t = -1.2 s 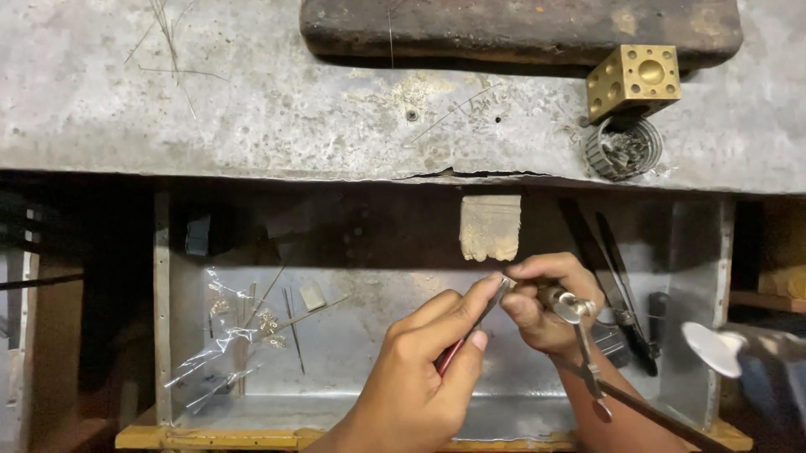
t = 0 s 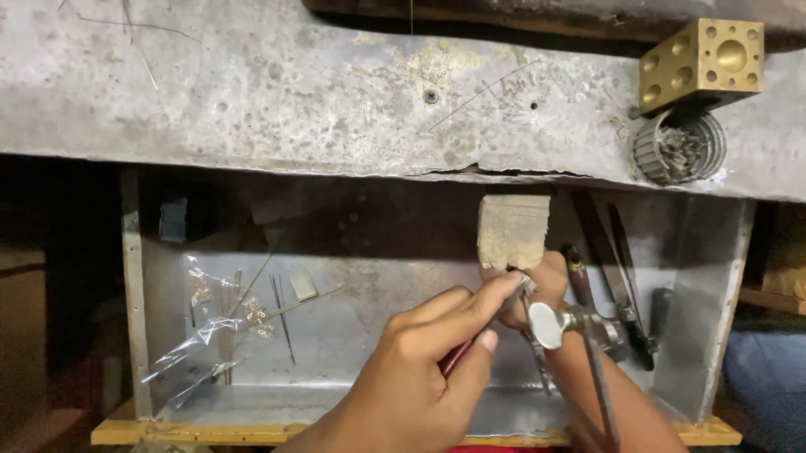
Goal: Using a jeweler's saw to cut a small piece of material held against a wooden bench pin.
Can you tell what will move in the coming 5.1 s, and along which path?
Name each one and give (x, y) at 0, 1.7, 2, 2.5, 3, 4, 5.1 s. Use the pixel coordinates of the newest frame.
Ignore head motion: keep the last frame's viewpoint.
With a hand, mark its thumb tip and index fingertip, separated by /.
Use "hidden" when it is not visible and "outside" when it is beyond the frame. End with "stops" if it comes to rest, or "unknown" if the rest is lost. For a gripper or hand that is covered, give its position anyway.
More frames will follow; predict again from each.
jeweler's saw: (589, 346) (552, 300) (546, 298) (571, 313) (538, 292) (538, 299) (556, 318)
red-handled pliers: (479, 331) (469, 347) (468, 342) (468, 343) (468, 344) (464, 341) (466, 334)
right hand: (495, 263)/(511, 290) (470, 251)/(510, 273) (467, 251)/(505, 266) (492, 244)/(518, 262) (467, 249)/(502, 272) (477, 251)/(506, 259) (509, 243)/(497, 247)

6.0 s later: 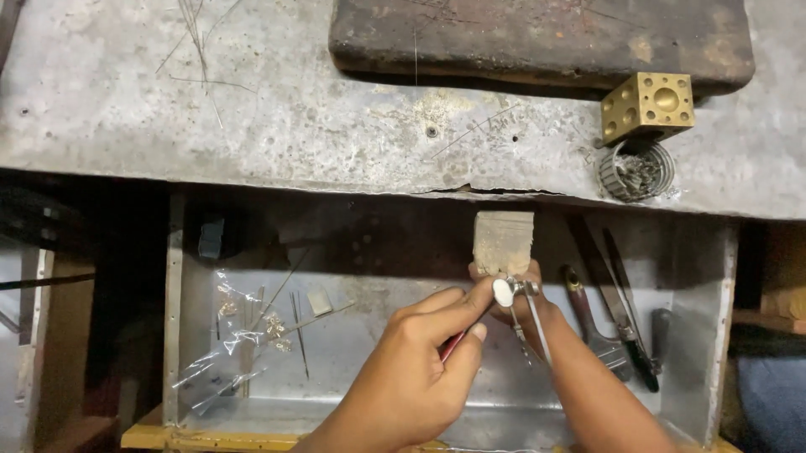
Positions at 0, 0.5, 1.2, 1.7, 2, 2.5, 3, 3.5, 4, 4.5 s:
jeweler's saw: (533, 311) (542, 314) (538, 313) (551, 323) (541, 314) (533, 309) (539, 313) (525, 305) (524, 303) (535, 303)
right hand: (483, 267)/(502, 270) (488, 269)/(510, 282) (480, 264)/(495, 268) (478, 259)/(487, 260) (482, 270)/(498, 263) (493, 258)/(496, 265) (483, 278)/(486, 267) (480, 277)/(479, 270) stops

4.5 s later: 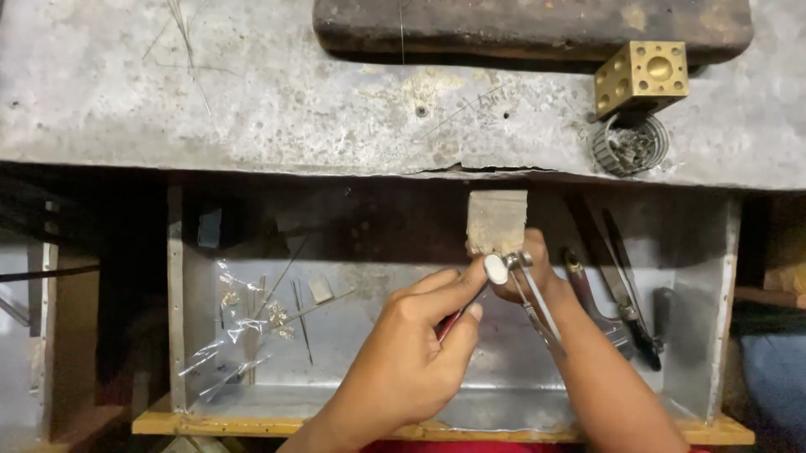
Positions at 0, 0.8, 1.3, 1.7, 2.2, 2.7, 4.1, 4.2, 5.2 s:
jeweler's saw: (533, 287) (515, 281) (504, 280) (504, 277) (511, 273) (519, 265) (734, 329) (749, 327) (576, 288)
red-handled pliers: (460, 313) (462, 316) (468, 316) (469, 316) (469, 317) (467, 320) (470, 352) (469, 353) (468, 333)
small silver metal piece: hidden hidden hidden hidden hidden hidden (511, 297) (509, 298) (512, 272)
left hand: (476, 312)/(500, 267) (479, 315)/(504, 265) (487, 316)/(508, 266) (487, 317)/(510, 268) (485, 321)/(509, 269) (481, 325)/(508, 274) (485, 359)/(507, 298) (484, 362)/(508, 301) (486, 331)/(509, 270)
right hand: (476, 259)/(479, 259) (489, 257)/(487, 271) (487, 266)/(490, 269) (483, 262)/(488, 269) (484, 258)/(500, 271) (476, 273)/(489, 280) (507, 304)/(505, 279) (507, 306)/(507, 284) (500, 272)/(509, 283)

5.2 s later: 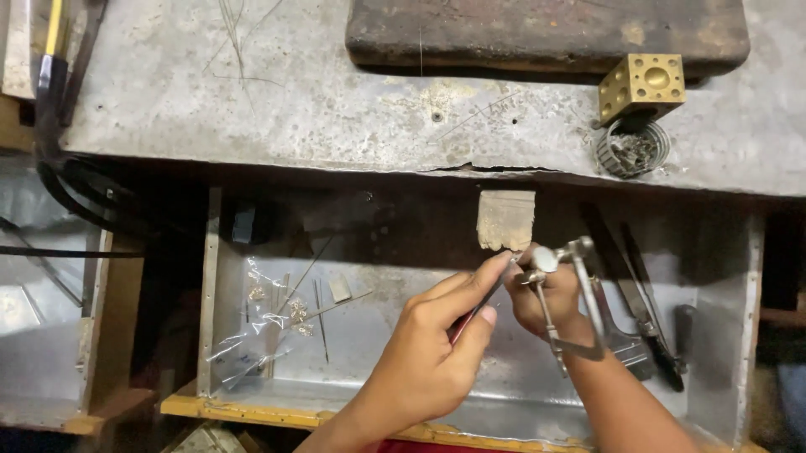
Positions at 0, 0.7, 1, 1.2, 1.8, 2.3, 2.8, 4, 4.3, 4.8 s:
jeweler's saw: (586, 287) (575, 289) (582, 295) (583, 293) (575, 308) (569, 303) (561, 305) (542, 291) (546, 289) (559, 283)
left hand: (489, 312)/(513, 257) (486, 300)/(509, 246) (486, 300)/(508, 247) (485, 301)/(508, 251) (480, 298)/(504, 249) (478, 297)/(505, 249) (480, 298)/(504, 253) (480, 301)/(508, 258) (480, 299)/(511, 255) (486, 308)/(500, 249)
right hand: (510, 269)/(519, 281) (498, 257)/(521, 275) (512, 260)/(523, 272) (491, 260)/(508, 278) (498, 256)/(524, 267) (531, 249)/(518, 248) (489, 249)/(496, 257) (498, 254)/(500, 247) (516, 241)/(504, 234) (482, 242)/(485, 247)

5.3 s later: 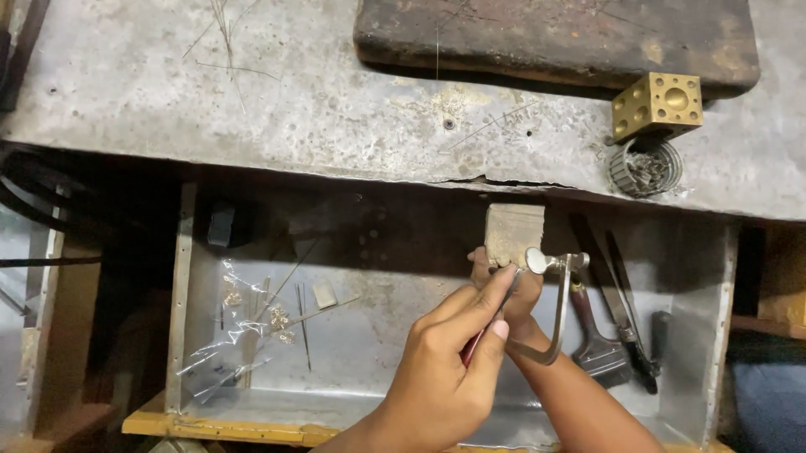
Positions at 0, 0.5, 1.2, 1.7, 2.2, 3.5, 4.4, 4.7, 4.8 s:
jeweler's saw: (563, 294) (562, 307) (598, 316) (609, 342) (563, 317) (556, 342) (557, 339) (546, 320) (554, 311)
left hand: (500, 324)/(514, 267) (491, 321)/(514, 266) (490, 317)/(513, 264) (485, 315)/(511, 264) (485, 319)/(512, 270) (493, 315)/(519, 267) stops
right hand: (488, 252)/(487, 257) (501, 269)/(495, 270) (496, 257)/(483, 263) (491, 255)/(489, 261) (482, 259)/(494, 269) (507, 256)/(484, 256) (500, 258)/(478, 259) (484, 271)/(479, 257) (481, 260)/(477, 259)

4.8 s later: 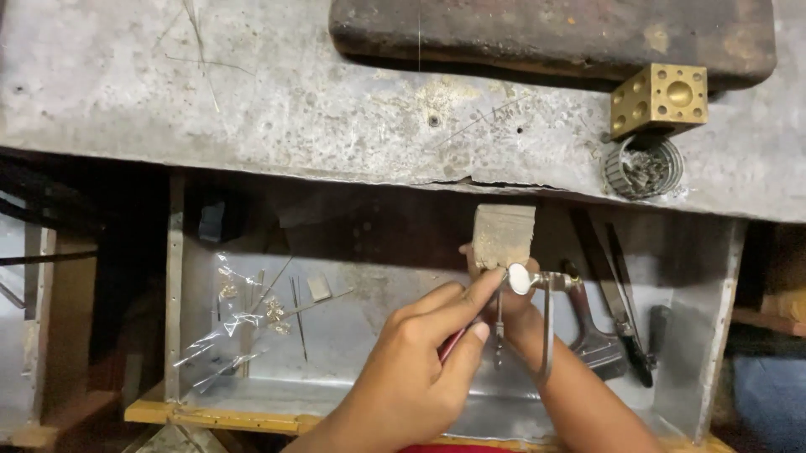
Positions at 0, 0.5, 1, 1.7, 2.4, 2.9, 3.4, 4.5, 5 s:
jeweler's saw: (549, 308) (565, 304) (546, 301) (537, 305) (547, 313) (537, 308) (550, 304) (549, 310) (585, 333)
right hand: (476, 257)/(472, 255) (477, 251)/(471, 260) (490, 254)/(499, 257) (509, 256)/(495, 250) (500, 246)/(495, 246) (511, 241)/(483, 240) (516, 257)/(474, 254) (514, 262)/(477, 252) (499, 256)/(494, 255)

